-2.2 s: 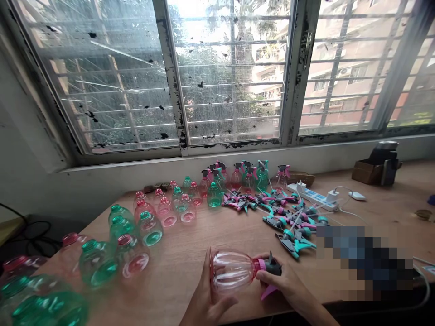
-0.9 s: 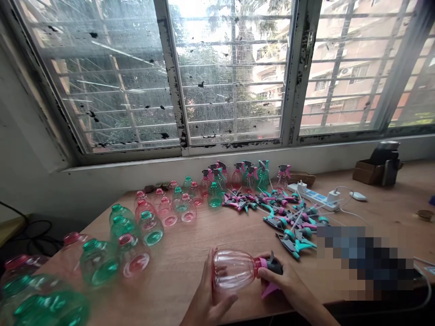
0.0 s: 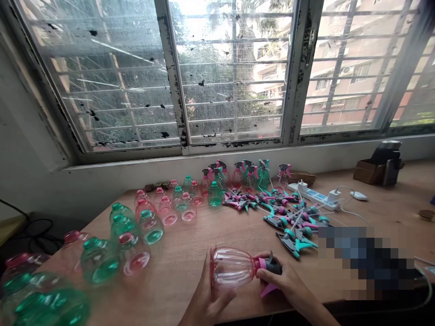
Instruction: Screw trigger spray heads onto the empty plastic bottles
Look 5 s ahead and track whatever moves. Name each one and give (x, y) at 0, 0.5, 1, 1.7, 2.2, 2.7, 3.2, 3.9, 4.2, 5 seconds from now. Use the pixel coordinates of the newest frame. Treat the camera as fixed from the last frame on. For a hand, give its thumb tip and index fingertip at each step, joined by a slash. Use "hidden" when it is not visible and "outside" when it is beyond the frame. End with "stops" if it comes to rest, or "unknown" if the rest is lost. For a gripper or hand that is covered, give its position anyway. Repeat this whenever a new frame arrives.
left hand: (231, 291)/(213, 248) (227, 280)/(214, 248) (227, 285)/(212, 249) (230, 290)/(214, 250) (227, 290)/(213, 249) (227, 291)/(211, 248) (229, 296)/(217, 250) (226, 287)/(215, 249) (226, 286)/(213, 249) (230, 298)/(213, 249)
right hand: (257, 271)/(257, 262) (257, 269)/(257, 262) (260, 266)/(258, 263) (259, 267)/(258, 263) (258, 270)/(256, 264) (260, 262)/(261, 279) (265, 256)/(264, 280) (261, 260)/(258, 265) (259, 266)/(257, 264) (258, 271)/(258, 266)

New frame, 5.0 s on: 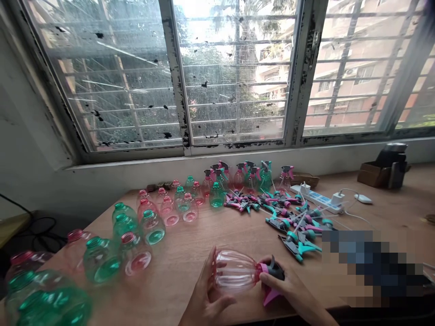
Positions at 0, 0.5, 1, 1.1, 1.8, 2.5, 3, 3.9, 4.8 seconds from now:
pink plastic bottle: (236, 271) (236, 274) (238, 272) (238, 272) (236, 275) (232, 269) (236, 271) (239, 179) (242, 191)
pink and black spray head: (273, 273) (274, 274) (275, 274) (275, 274) (274, 275) (270, 268) (272, 267) (253, 171) (244, 171)
left hand: (232, 301)/(215, 250) (231, 298)/(216, 251) (230, 293)/(216, 251) (232, 302)/(215, 252) (232, 299)/(210, 249) (231, 289)/(214, 250) (237, 295)/(219, 251) (239, 297)/(226, 258) (244, 297)/(232, 260)
right hand: (259, 273)/(260, 268) (260, 269)/(261, 274) (263, 262)/(266, 279) (262, 263)/(266, 280) (262, 266)/(266, 287) (264, 261)/(260, 264) (266, 259)/(264, 269) (245, 169)/(251, 168) (241, 177)/(244, 177)

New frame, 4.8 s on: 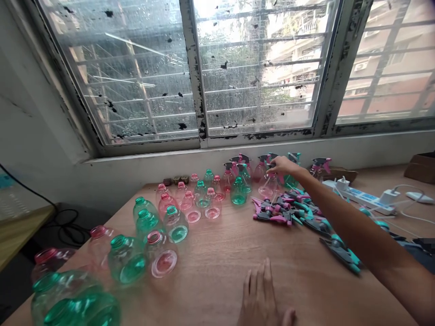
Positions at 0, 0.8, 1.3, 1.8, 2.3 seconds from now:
pink plastic bottle: (268, 185) (265, 177) stops
left hand: (289, 307)/(270, 262) (293, 308)/(273, 262) (297, 309)/(275, 264) (299, 313)/(276, 267) (300, 314)/(279, 268)
right hand: (267, 168)/(270, 169) (266, 162)/(270, 158) (261, 164)/(263, 161) (265, 174)/(267, 159) (275, 218)/(266, 210)

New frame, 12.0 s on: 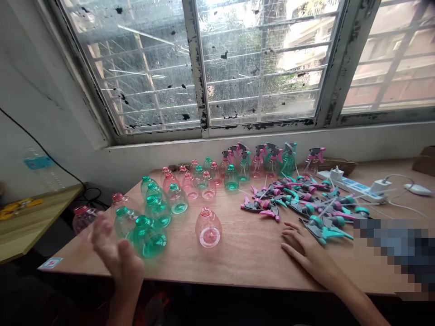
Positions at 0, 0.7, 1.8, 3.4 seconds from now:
pink plastic bottle: (209, 229) (220, 226) (235, 229) (240, 228)
pink and black spray head: (271, 212) (271, 212) (285, 228) hidden
left hand: (126, 237)/(106, 219) (231, 229)/(218, 210) (231, 241)/(231, 214) (234, 245)/(233, 217)
right hand: (283, 243)/(281, 237) (282, 243)/(278, 233) (279, 232)/(281, 218) unknown

